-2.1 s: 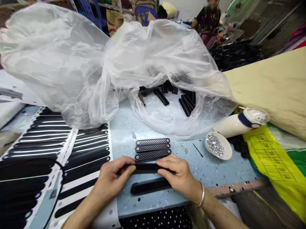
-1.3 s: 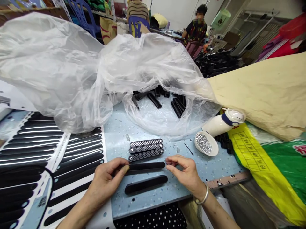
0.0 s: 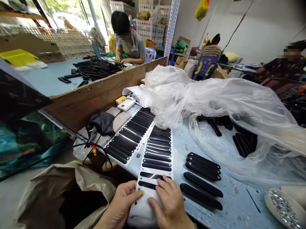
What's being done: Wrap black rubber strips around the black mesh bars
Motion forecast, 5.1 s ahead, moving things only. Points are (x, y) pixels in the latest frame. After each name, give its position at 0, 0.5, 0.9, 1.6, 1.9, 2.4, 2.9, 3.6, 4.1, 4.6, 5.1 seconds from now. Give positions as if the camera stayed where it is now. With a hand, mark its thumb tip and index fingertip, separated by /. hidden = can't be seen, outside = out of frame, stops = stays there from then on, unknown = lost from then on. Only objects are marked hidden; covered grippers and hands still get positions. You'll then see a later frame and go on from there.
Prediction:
black rubber strip: (151, 186) (151, 179) (169, 169) (203, 175) (205, 172) (209, 172) (216, 171) (202, 168) stops
white backing sheet of black strips: (156, 169) (155, 165) (156, 166) (160, 154) (162, 152) stops
left hand: (146, 192)/(147, 193) (152, 182)/(152, 184) (150, 181)/(153, 181) (149, 156)/(150, 148) (184, 165)/(182, 163) (200, 161)/(193, 166) (190, 158)/(189, 158) (188, 162)/(191, 163) (189, 162)/(192, 163) (189, 163)/(192, 163) (189, 161)/(194, 160)
right hand: (154, 197)/(154, 187) (153, 181)/(148, 177) (170, 160)/(163, 168) (205, 177)/(203, 171) (204, 174)/(201, 169) (220, 180)/(216, 176) (221, 176)/(220, 174) (213, 173)/(212, 169) (212, 171)/(210, 167) stops

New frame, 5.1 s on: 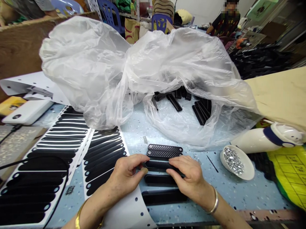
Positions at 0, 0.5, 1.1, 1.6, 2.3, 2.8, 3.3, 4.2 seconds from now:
black rubber strip: (162, 165) (163, 165) (162, 165) (165, 165) (163, 173) stops
black rubber strip: (101, 186) (101, 186) (101, 186) (101, 186) (101, 186) outside outside outside
white backing sheet of black strips: (105, 172) (105, 172) (105, 172) (105, 172) (104, 191) (98, 202) (99, 200) (98, 168)
left hand: (145, 167)/(152, 161) (148, 167)/(154, 167) (148, 166)/(154, 165) (147, 165)/(153, 164) outside outside outside unknown
right hand: (170, 167)/(167, 165) (169, 168)/(167, 165) (172, 167)/(167, 163) (191, 167)/(188, 165) outside outside outside outside

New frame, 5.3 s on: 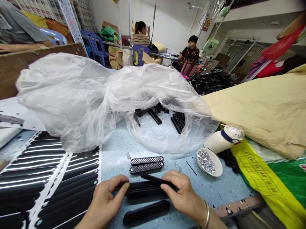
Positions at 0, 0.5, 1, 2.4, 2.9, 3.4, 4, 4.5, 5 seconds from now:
black rubber strip: (158, 181) (157, 169) (146, 174) (143, 175) stops
left hand: (129, 182)/(130, 185) (130, 175)/(134, 171) (130, 178)/(135, 176) (129, 179)/(134, 177) (129, 180)/(134, 177) (130, 178)/(134, 176) (130, 177)/(136, 177) stops
right hand: (164, 182)/(161, 183) (166, 171)/(162, 170) (159, 174)/(154, 174) (154, 174)/(152, 175) (154, 174)/(152, 176) (153, 174)/(151, 175) (153, 175)/(151, 172) stops

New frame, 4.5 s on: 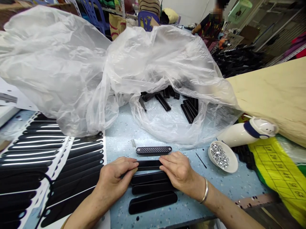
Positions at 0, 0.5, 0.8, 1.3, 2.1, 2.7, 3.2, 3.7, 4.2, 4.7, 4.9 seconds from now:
black rubber strip: (150, 165) (149, 165) (152, 167) (158, 166) (155, 163) stops
thin black pick tool: (201, 160) (201, 160) (201, 160) (200, 157) (197, 163) (182, 171) (177, 170) (174, 168) (175, 168) (191, 154) (191, 154)
left hand: (135, 166)/(141, 167) (135, 166)/(141, 167) (135, 166)/(141, 167) (145, 177)/(151, 172) (163, 165)/(167, 167) stops
right hand: (162, 166)/(157, 161) (162, 166)/(157, 161) (167, 168)/(163, 163) (200, 160)/(196, 162) (204, 166)/(200, 173) (189, 177)/(183, 176) (184, 173)/(182, 183) (182, 175)/(178, 182) (182, 172)/(174, 172) (190, 162)/(186, 163) (174, 163)/(175, 168)

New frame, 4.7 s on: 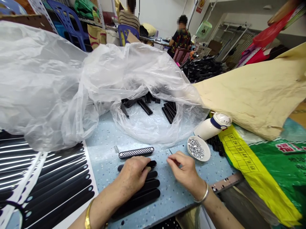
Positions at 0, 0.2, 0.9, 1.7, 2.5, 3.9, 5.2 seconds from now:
black rubber strip: (138, 165) (138, 165) (139, 165) (141, 165) (143, 165) (142, 165) (148, 166)
left hand: (148, 167)/(152, 166) (148, 167)/(152, 166) (133, 167)/(136, 177) (133, 166)/(136, 175) (134, 166)/(137, 175) (134, 167)/(137, 173) (143, 167)/(151, 167)
right hand: (170, 159)/(167, 160) (155, 162)/(157, 167) (153, 166)/(156, 172) (156, 164)/(159, 171) (157, 162)/(160, 168) (159, 164)/(154, 157) (157, 167)/(152, 165)

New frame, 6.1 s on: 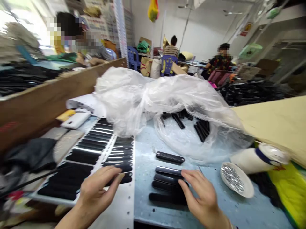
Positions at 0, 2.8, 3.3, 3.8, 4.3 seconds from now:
black rubber strip: (120, 180) (163, 163) (171, 155) (166, 159) (166, 160)
left hand: (122, 176)/(122, 176) (154, 158)/(149, 165) (158, 156)/(159, 149) (158, 156)/(159, 155) (157, 156)/(159, 155)
right hand: (181, 183)/(176, 177) (169, 166)/(165, 163) (177, 154)/(174, 153) (174, 157)/(171, 156) (173, 159)/(171, 158)

